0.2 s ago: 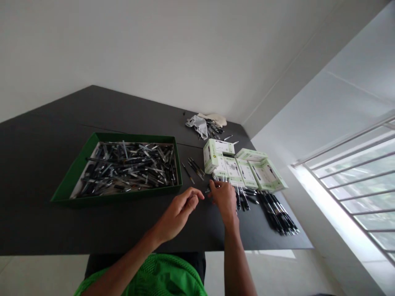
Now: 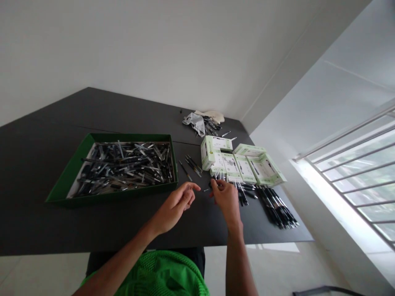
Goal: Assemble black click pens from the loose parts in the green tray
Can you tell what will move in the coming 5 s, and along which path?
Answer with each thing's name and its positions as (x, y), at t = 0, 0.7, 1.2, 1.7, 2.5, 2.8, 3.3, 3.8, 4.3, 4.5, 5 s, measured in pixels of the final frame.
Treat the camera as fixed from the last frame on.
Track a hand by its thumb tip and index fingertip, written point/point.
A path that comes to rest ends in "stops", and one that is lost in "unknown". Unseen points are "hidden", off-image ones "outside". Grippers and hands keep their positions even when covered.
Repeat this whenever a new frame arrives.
black click pen barrel: hidden hidden hidden (195, 165) (200, 167) (202, 168) (194, 174) (196, 180) (199, 182) stops
short black pen grip: (215, 186) (250, 167) (243, 172) stops
tiny pen spring: (204, 188) (204, 188) (204, 188) (204, 188) (204, 188) (204, 188) (204, 188) (206, 182) (209, 173) (205, 173) (203, 177)
left hand: (194, 189)/(200, 192) (203, 213)/(207, 220) (193, 207)/(201, 208) (200, 183)/(203, 188) (194, 182)/(202, 186) (194, 183)/(202, 188) (193, 183)/(201, 190) (195, 186)/(202, 191) (198, 190)/(203, 195) stops
right hand: (212, 179)/(210, 185) (248, 169)/(251, 173) (190, 170)/(192, 171) (193, 164)/(193, 166) (199, 169)/(196, 170) (199, 171)/(197, 172) (195, 176)/(193, 174) (208, 192)/(206, 192) (213, 174)/(212, 175) (208, 173)/(207, 174) (203, 178)/(202, 179)

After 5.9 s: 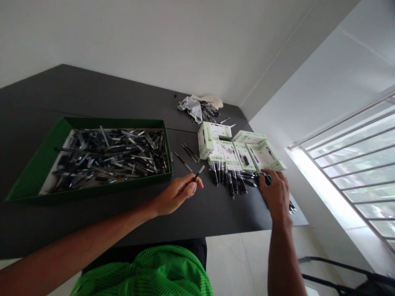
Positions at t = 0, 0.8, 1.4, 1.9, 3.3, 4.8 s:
black pen grip with silver tip: (267, 178) (244, 153) (216, 146) (210, 147) (201, 166) (199, 168)
right hand: (262, 176)/(260, 171) (240, 156)/(241, 153) (211, 151)/(206, 148) (207, 154)/(202, 152) (190, 178)/(196, 171) (195, 177)/(187, 172)

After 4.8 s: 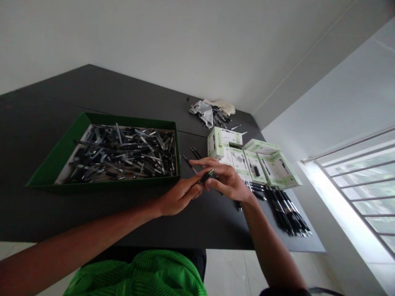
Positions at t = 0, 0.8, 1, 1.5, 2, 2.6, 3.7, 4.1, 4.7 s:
black click pen barrel: (204, 178) (206, 178) (205, 175) (206, 175) (201, 177) (199, 184) (293, 218) (294, 219) hidden
black pen grip with silver tip: (209, 174) (210, 175) (209, 172) (209, 172) (200, 168) (196, 177) hidden hidden hidden
left hand: (202, 186)/(205, 191) (205, 186)/(207, 190) (204, 183)/(208, 187) (205, 183)/(203, 191) (203, 179)/(205, 189) (201, 191)/(215, 190) (201, 187)/(216, 185) (201, 188)/(217, 188) (209, 194)/(219, 197)
right hand: (204, 183)/(196, 177) (200, 188)/(201, 179) (206, 182)/(195, 174) (210, 179)/(195, 172) (209, 167)/(200, 164) (205, 205)/(202, 197) (294, 216)/(292, 215) (292, 216)/(291, 214) (242, 196)/(240, 193)

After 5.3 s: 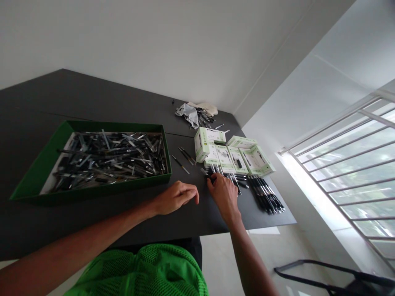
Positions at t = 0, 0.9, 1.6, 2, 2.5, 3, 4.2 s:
clear and black pen barrel: (181, 164) (181, 164) (181, 164) (181, 164) (181, 164) (181, 164) (202, 162)
black pen front section: (212, 178) (201, 182) (206, 180) stops
left hand: (200, 190)/(196, 205) (199, 185)/(199, 185) (196, 190)/(190, 198) (192, 200)/(186, 194) (198, 197)/(188, 195) (193, 183)/(195, 195) (193, 179)/(193, 185)
right hand: (211, 179)/(211, 180) (195, 191)/(193, 193) (202, 159)/(198, 160) (252, 144)/(245, 143) (234, 147)/(228, 147) (184, 169)/(185, 166) (196, 169)/(196, 169)

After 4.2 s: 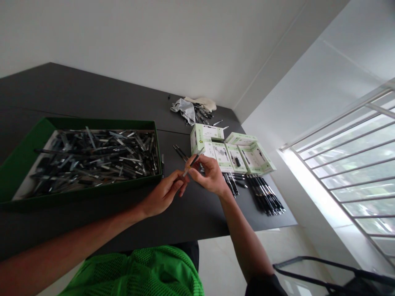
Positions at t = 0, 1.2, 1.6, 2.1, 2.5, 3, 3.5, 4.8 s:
clear and black pen barrel: (194, 162) (183, 168) stops
assembled black click pen: hidden hidden hidden hidden hidden hidden (266, 198) (260, 190)
right hand: (187, 170)/(187, 170) (223, 154)/(221, 154) (222, 150)/(221, 151) (224, 147)/(223, 150) (260, 148)/(249, 148) (245, 160)/(244, 158) (261, 197)/(262, 195) (256, 194)/(258, 194)

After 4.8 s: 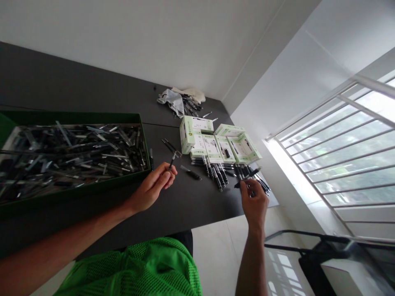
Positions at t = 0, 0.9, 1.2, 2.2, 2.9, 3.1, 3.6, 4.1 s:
assembled black click pen: (248, 178) (255, 187) hidden hidden hidden hidden hidden hidden
thin pen refill: hidden hidden hidden (211, 166) (218, 142) (212, 144) (212, 145) (218, 140)
right hand: (244, 182)/(245, 182) (252, 183)/(254, 183) (267, 174)/(265, 175) (210, 166)/(211, 165) (220, 144)/(217, 143) (214, 143)/(213, 143) (215, 145)/(212, 147) (216, 141)/(215, 141)

